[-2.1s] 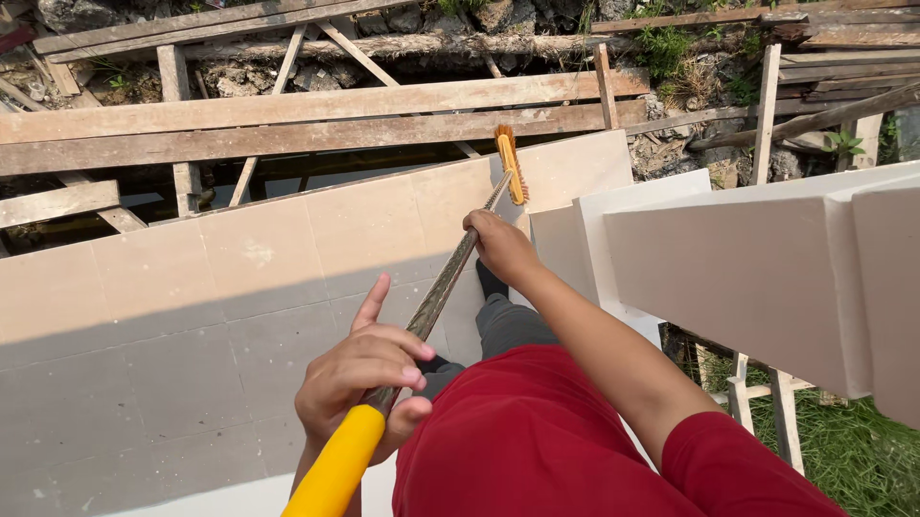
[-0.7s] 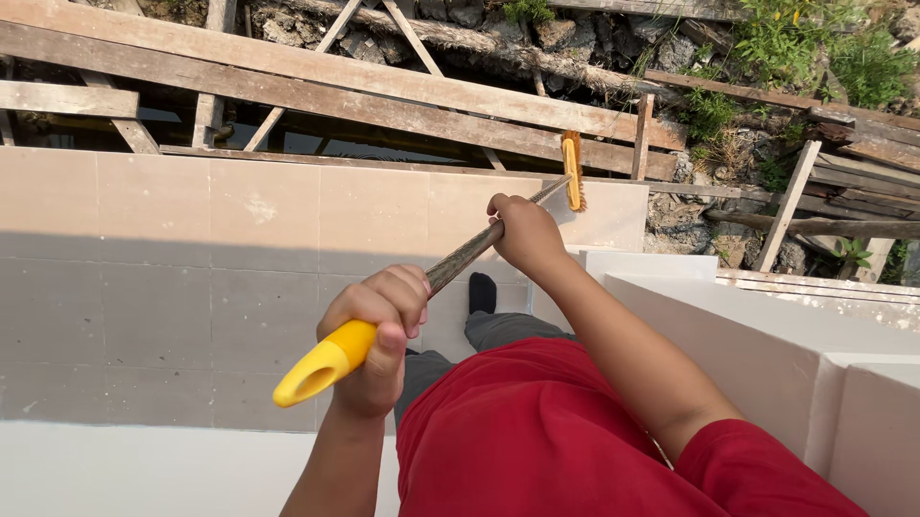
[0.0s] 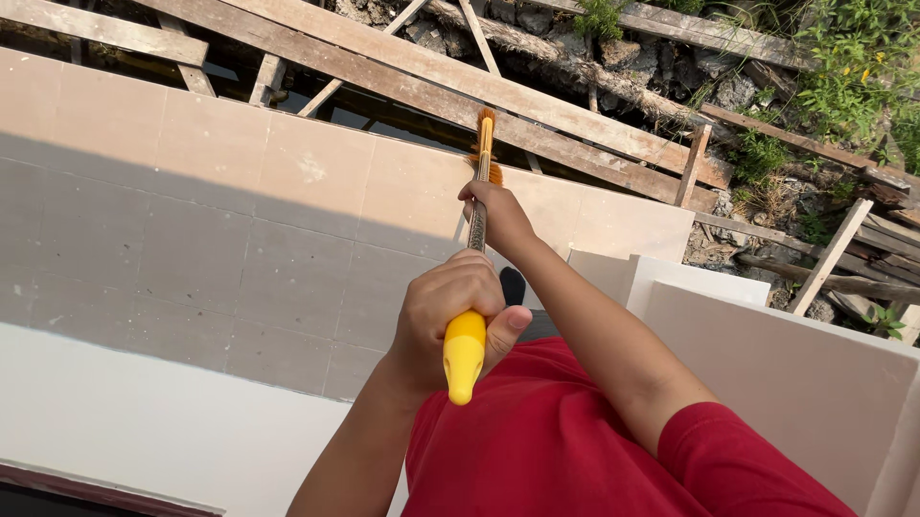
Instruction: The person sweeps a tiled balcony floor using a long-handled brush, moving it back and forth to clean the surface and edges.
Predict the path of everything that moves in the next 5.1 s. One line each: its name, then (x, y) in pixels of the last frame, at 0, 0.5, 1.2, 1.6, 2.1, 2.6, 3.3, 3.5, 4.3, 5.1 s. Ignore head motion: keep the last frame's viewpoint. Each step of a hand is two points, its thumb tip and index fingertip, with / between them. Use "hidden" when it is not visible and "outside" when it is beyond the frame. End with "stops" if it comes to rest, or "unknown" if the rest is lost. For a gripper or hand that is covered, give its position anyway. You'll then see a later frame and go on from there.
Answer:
long-handled broom with yellow grip and orange bristles: (477, 230) (420, 358) (399, 360) (409, 430) (437, 370) (413, 418) (397, 349) (382, 383) (377, 361) (404, 397)
left hand: (535, 311)/(484, 321) (292, 442)/(285, 451) outside (306, 507)/(282, 513) outside (287, 515)/(290, 499) outside/(317, 505) outside (312, 486)/(286, 496) (354, 494)/(324, 504)
right hand: (470, 205)/(464, 203) (448, 334)/(448, 318) (411, 278)/(418, 272) (440, 390)/(439, 377) (453, 307)/(455, 300) (446, 372)/(449, 368) (420, 287)/(422, 282) (412, 336)/(417, 314) (403, 313)/(398, 308) (429, 363)/(425, 353)

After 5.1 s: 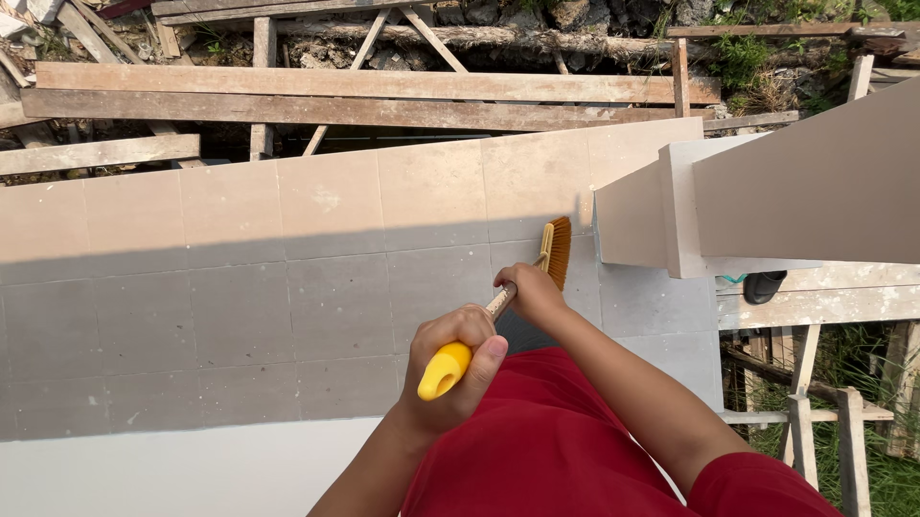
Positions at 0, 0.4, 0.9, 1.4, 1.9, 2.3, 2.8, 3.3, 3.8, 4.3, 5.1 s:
long-handled broom with yellow grip and orange bristles: (502, 299) (452, 252) (481, 288) (481, 240) (557, 305) (558, 243) (584, 268) (639, 194) (644, 265) (677, 231) (555, 460)
left hand: (501, 339)/(475, 358) (452, 337)/(427, 358) (529, 364)/(482, 369) (536, 349)/(492, 356) (543, 320)/(515, 340) (615, 353)/(568, 353) (659, 314)/(588, 327) (760, 293)/(705, 292) outside/(837, 263) (858, 279)/(809, 298) (719, 475)/(675, 490)
right hand: (506, 292)/(499, 285) (449, 224)/(445, 213) (474, 281)/(469, 274) (469, 207)/(468, 195) (556, 310)/(554, 296) (541, 216)/(537, 209) (554, 258)/(556, 250) (597, 177)/(596, 168) (599, 261)/(589, 242) (618, 213)/(622, 203) (549, 426)/(538, 411)

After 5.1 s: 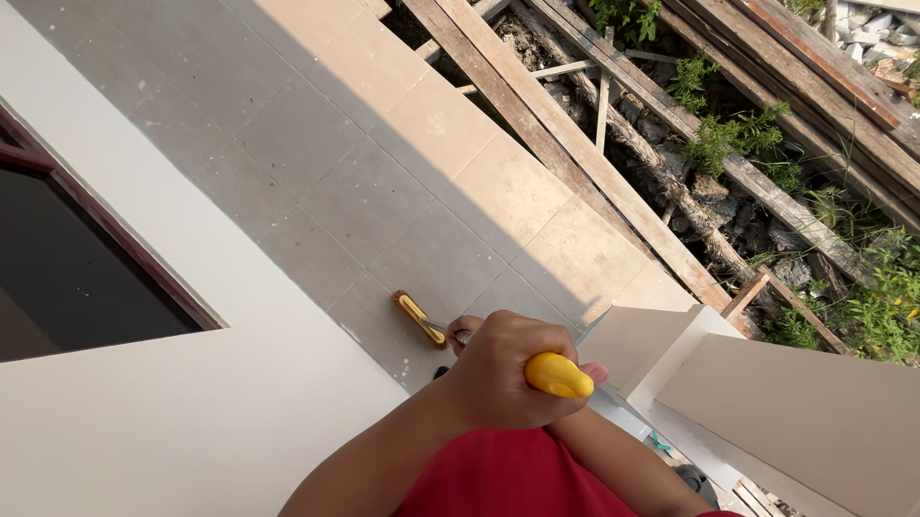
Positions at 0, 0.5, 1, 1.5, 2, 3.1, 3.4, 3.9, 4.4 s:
long-handled broom with yellow grip and orange bristles: (471, 340) (507, 299) (471, 288) (574, 183) (573, 233) (506, 292) (533, 208) (550, 222) (502, 367)
left hand: (596, 391)/(556, 381) (518, 382)/(481, 389) (614, 282)/(578, 282) (667, 195)/(631, 219) (616, 245)/(570, 192) (519, 277)/(510, 292) (542, 189)/(542, 204) (572, 212)/(539, 201) (491, 344)/(489, 348)
right hand: (470, 343)/(472, 329) (519, 281)/(514, 273) (460, 307)/(449, 300) (563, 201)/(548, 187) (536, 257)/(526, 247) (525, 285)/(515, 265) (573, 262)/(560, 227) (606, 259)/(598, 222) (551, 383)/(556, 355)

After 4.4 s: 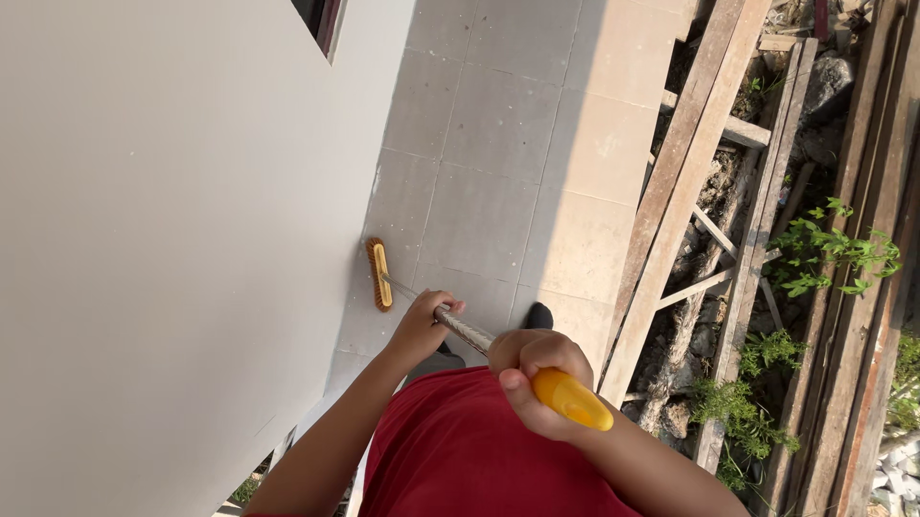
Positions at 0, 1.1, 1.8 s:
long-handled broom with yellow grip and orange bristles: (460, 327) (584, 275) (806, 285)
left hand: (462, 306)/(455, 307) (567, 265)/(551, 269) (773, 285)/(745, 293)
right hand: (503, 379)/(528, 369) (651, 323)/(677, 337) outside

